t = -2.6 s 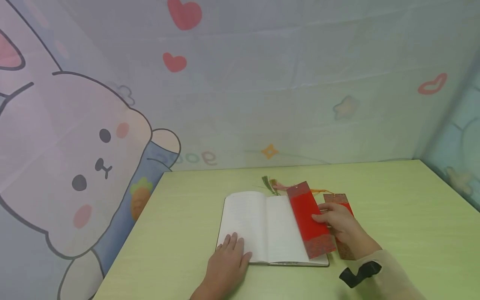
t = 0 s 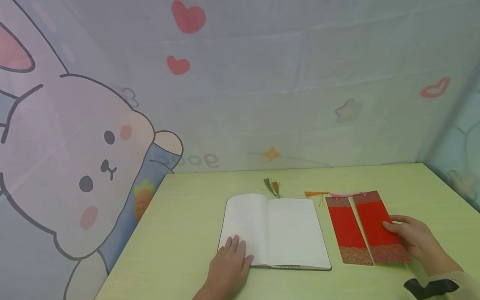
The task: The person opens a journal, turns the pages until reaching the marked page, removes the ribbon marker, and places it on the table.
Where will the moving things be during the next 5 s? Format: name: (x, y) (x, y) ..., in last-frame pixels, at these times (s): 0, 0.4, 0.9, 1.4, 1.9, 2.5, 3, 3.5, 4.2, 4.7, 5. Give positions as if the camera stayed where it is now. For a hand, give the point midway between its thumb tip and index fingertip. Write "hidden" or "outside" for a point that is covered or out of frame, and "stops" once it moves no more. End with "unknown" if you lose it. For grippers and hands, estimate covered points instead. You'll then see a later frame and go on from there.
right hand: (372, 215) (378, 216) (384, 227) (375, 218) (353, 213) (322, 226) (310, 237) (306, 235) (299, 228) (294, 229) (293, 228)

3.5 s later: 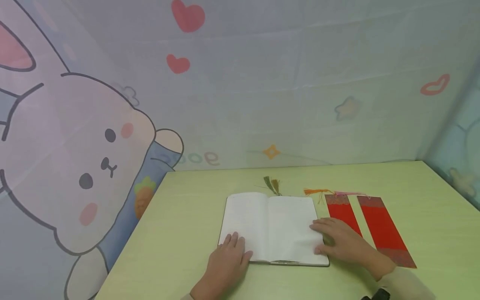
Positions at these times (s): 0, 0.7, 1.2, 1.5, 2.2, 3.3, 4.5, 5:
left hand: (244, 239) (244, 235) (265, 239) (265, 234) (247, 222) (248, 234) (251, 234) (257, 234)
right hand: (305, 232) (298, 225) (293, 226) (292, 225) (297, 223) (307, 232) (305, 230) (301, 228)

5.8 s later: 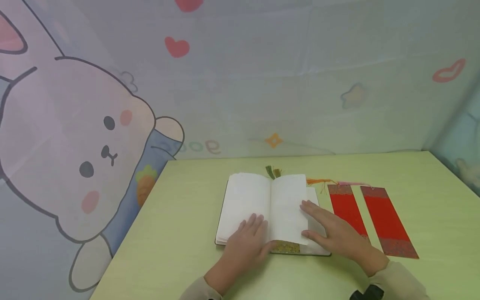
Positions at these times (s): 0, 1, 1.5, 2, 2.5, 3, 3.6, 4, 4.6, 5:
yellow bookmark with green tassel: (286, 247) (286, 247) (286, 247) (286, 247) (286, 247) (286, 247) (286, 247) (284, 219) stops
left hand: (267, 227) (249, 212) (244, 217) (245, 222) (247, 226) (246, 230) stops
right hand: (296, 216) (299, 217) (303, 220) (302, 222) (299, 221) (294, 211) (291, 212) (290, 216) (288, 215) (286, 214)

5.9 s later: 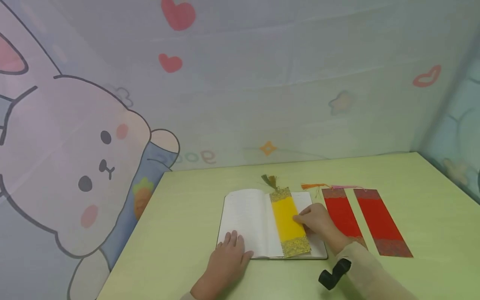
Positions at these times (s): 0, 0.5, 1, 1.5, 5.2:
yellow bookmark with green tassel: (289, 222) (298, 219) (311, 215) (329, 214) (423, 225)
right hand: (292, 214) (299, 211) (313, 208) (330, 207) (419, 220)

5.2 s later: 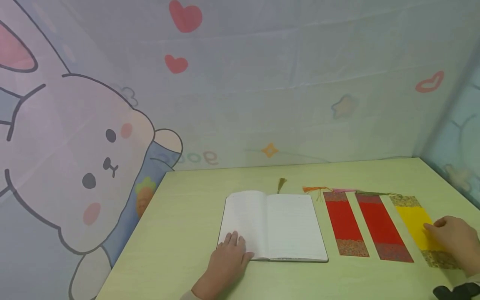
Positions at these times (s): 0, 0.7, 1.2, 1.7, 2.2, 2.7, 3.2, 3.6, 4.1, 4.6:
right hand: (419, 225) (377, 210) (349, 209) (325, 221) (310, 230) (308, 233) (306, 230) (304, 223) (297, 217) (291, 217)

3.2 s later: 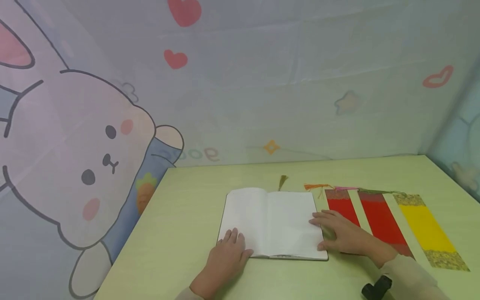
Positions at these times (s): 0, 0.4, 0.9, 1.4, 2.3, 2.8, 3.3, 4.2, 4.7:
left hand: (244, 237) (243, 237) (244, 233) (252, 235) (241, 221) (244, 226) (243, 233) (250, 233) (253, 234)
right hand: (307, 229) (304, 221) (297, 216) (290, 215) (296, 217) (303, 227) (307, 231) (302, 224) (298, 223)

